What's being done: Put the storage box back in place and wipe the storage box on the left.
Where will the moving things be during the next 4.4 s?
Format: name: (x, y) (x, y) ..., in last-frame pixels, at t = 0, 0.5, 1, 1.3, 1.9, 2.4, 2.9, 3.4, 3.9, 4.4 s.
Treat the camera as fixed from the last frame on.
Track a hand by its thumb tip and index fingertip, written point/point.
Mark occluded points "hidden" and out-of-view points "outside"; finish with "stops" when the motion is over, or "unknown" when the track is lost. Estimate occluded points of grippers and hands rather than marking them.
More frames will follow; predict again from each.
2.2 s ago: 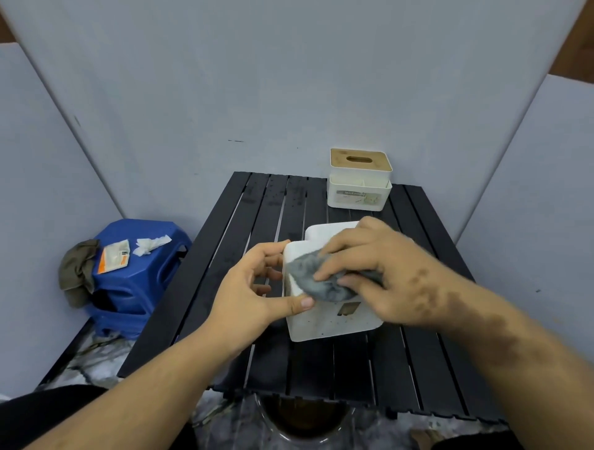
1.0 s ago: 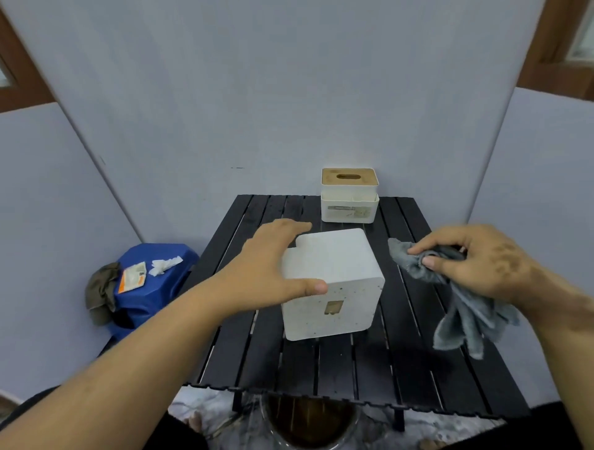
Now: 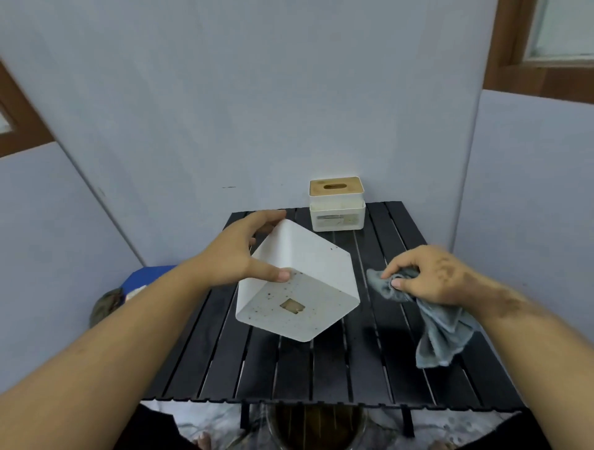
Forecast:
white storage box with wooden lid: (297, 280) (259, 294) (256, 297) (261, 297) (278, 314) (282, 316) (285, 312) (289, 310) (292, 307) (291, 304)
grey cleaning cloth: (432, 317) (399, 326) (241, 290) (303, 273) (265, 279) (266, 280) (269, 277) (289, 290) (280, 309) (287, 310)
left hand: (292, 277)/(286, 216) (224, 310)/(219, 249) (227, 319)/(221, 258) (239, 324)/(223, 262) (272, 340)/(248, 272) (276, 340)/(250, 270) stops
right hand: (391, 283)/(381, 279) (364, 299)/(354, 298) (247, 300)/(228, 298) (308, 263)/(285, 266) (280, 279)/(253, 283) (275, 282)/(252, 288) (283, 273)/(263, 275) (305, 288)/(285, 292) (296, 314)/(275, 321) (299, 315)/(280, 319)

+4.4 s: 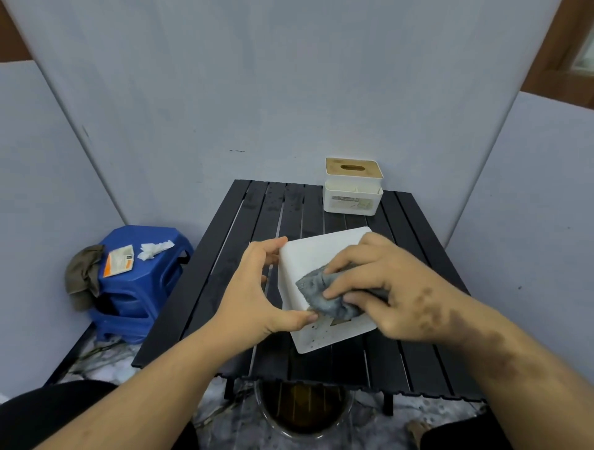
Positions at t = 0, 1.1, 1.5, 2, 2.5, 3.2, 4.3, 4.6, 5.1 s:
white storage box with wooden lid: (332, 286) (332, 287) (333, 291) (343, 289) (346, 297) (311, 279) (289, 292) (288, 297) (307, 293)
grey cleaning cloth: (334, 292) (323, 291) (325, 246) (451, 281) (481, 297) (415, 293) (321, 271) (300, 264) (339, 247)
left hand: (317, 321)/(290, 243) (315, 320)/(290, 243) (315, 319)/(289, 241) (317, 312)/(292, 227) (402, 298)/(374, 241) (303, 284)/(301, 207) (283, 312)/(257, 218) (294, 325)/(269, 220) (305, 329)/(275, 216)
right hand: (346, 299)/(327, 301) (340, 295)/(318, 295) (338, 245)/(312, 242) (420, 241)/(403, 241) (444, 259)/(430, 256) (393, 261)/(378, 251) (334, 271)/(313, 267) (317, 268)/(295, 261) (347, 250)/(329, 237)

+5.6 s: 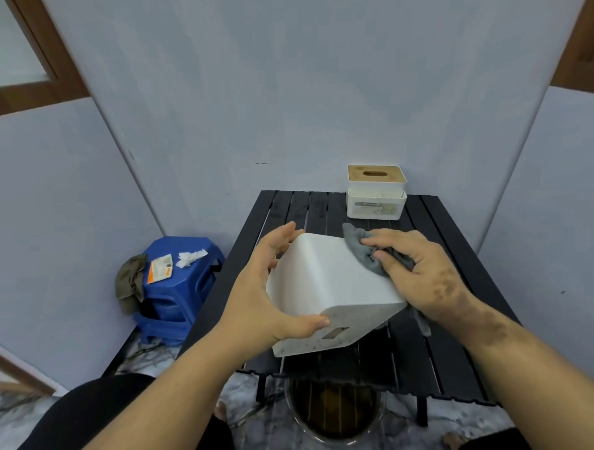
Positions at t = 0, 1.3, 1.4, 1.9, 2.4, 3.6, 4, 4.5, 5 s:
white storage box with wooden lid: (332, 293) (328, 293) (321, 294) (323, 295) (326, 298) (331, 293) (328, 289) (327, 280) (322, 278)
grey cleaning cloth: (373, 254) (373, 260) (344, 263) (344, 263) (332, 263) (429, 298) (395, 281) (387, 267) (365, 255)
left hand: (328, 325)/(301, 229) (325, 317)/(297, 232) (323, 315)/(294, 232) (325, 319)/(300, 236) (332, 321)/(306, 237) (315, 308)/(284, 232) (311, 267)/(291, 231) (304, 251)/(299, 223) (301, 248)/(294, 226)
right hand: (376, 256)/(362, 241) (374, 257)/(359, 248) (353, 267)/(336, 259) (352, 268)/(334, 258) (341, 267)/(324, 255) (410, 266)/(404, 256) (384, 259)/(379, 244) (379, 256)/(377, 236) (363, 260)/(360, 235)

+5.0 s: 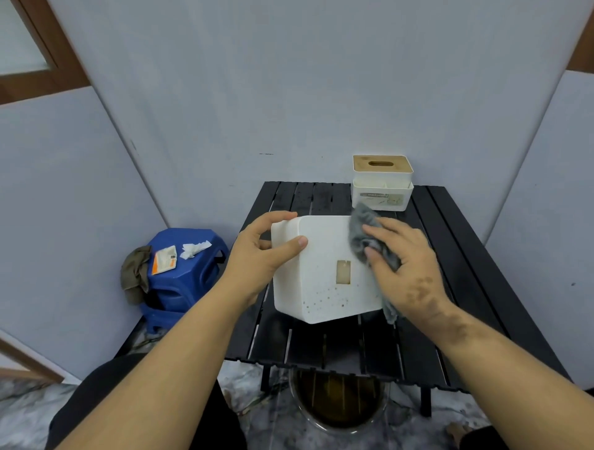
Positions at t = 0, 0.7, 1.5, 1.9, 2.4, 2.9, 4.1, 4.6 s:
white storage box with wooden lid: (328, 268) (318, 264) (316, 262) (315, 263) (313, 262) (321, 262) (328, 272) (332, 271)
grey cleaning cloth: (371, 245) (324, 273) (338, 289) (384, 284) (380, 294) (310, 292) (328, 258) (330, 260)
left hand: (306, 238)/(298, 215) (294, 238)/(285, 223) (295, 236)/(280, 224) (293, 235)/(278, 224) (294, 236)/(280, 225) (294, 238)/(284, 229) (310, 252)/(298, 229) (313, 253)/(299, 225)
right hand: (370, 250)/(367, 225) (330, 289)/(311, 276) (347, 301)/(330, 283) (386, 288)/(371, 270) (376, 278)/(366, 265) (321, 303)/(306, 290) (333, 270)/(317, 253) (336, 272)/(319, 256)

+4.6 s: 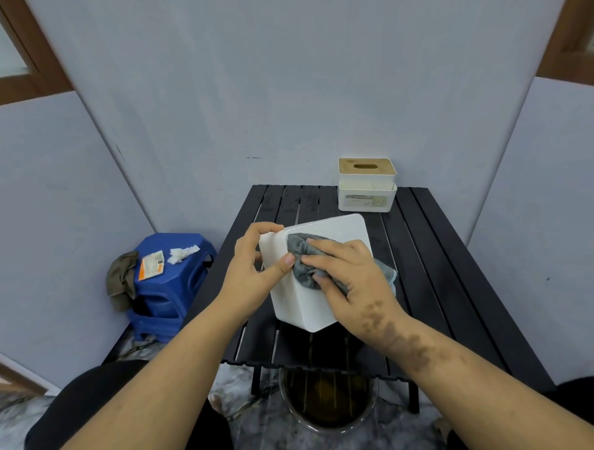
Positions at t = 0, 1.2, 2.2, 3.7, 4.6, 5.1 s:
white storage box with wooden lid: (316, 271) (311, 267) (337, 280) (307, 279) (315, 281) (313, 283)
grey cleaning cloth: (313, 260) (372, 274) (408, 295) (376, 320) (388, 307) (311, 285)
left hand: (296, 254)/(283, 227) (288, 254)/(274, 234) (305, 308)/(298, 245) (266, 292)/(262, 234) (293, 272)/(274, 238) (298, 314)/(292, 273)
right hand: (319, 272)/(302, 256) (375, 273)/(365, 257) (404, 253)/(395, 237) (363, 296)/(364, 280) (390, 261)/(392, 249) (341, 297)/(304, 292)

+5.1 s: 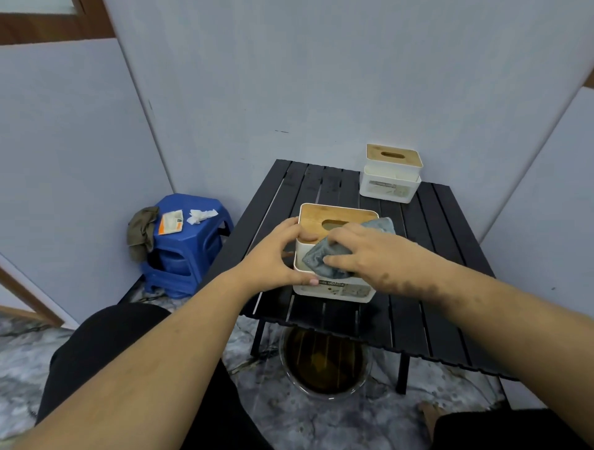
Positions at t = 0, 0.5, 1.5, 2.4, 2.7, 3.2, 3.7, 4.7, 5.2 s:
white storage box with wooden lid: (336, 253) (341, 252) (347, 253) stops
grey cleaning cloth: (334, 255) (342, 252) (342, 252) (346, 252) (347, 250) (342, 252) (343, 252) (371, 260) (390, 243)
left hand: (318, 280)/(317, 242) (329, 276)/(327, 241) (327, 276)/(326, 244) (327, 275)/(328, 238) stops
right hand: (360, 270)/(326, 261) (362, 258)/(350, 260) (368, 249)/(334, 243) (351, 265)/(338, 240) (360, 262)/(345, 247) (349, 271)/(339, 263) (356, 257)/(340, 252) (382, 280)/(373, 272) (389, 242)/(384, 225)

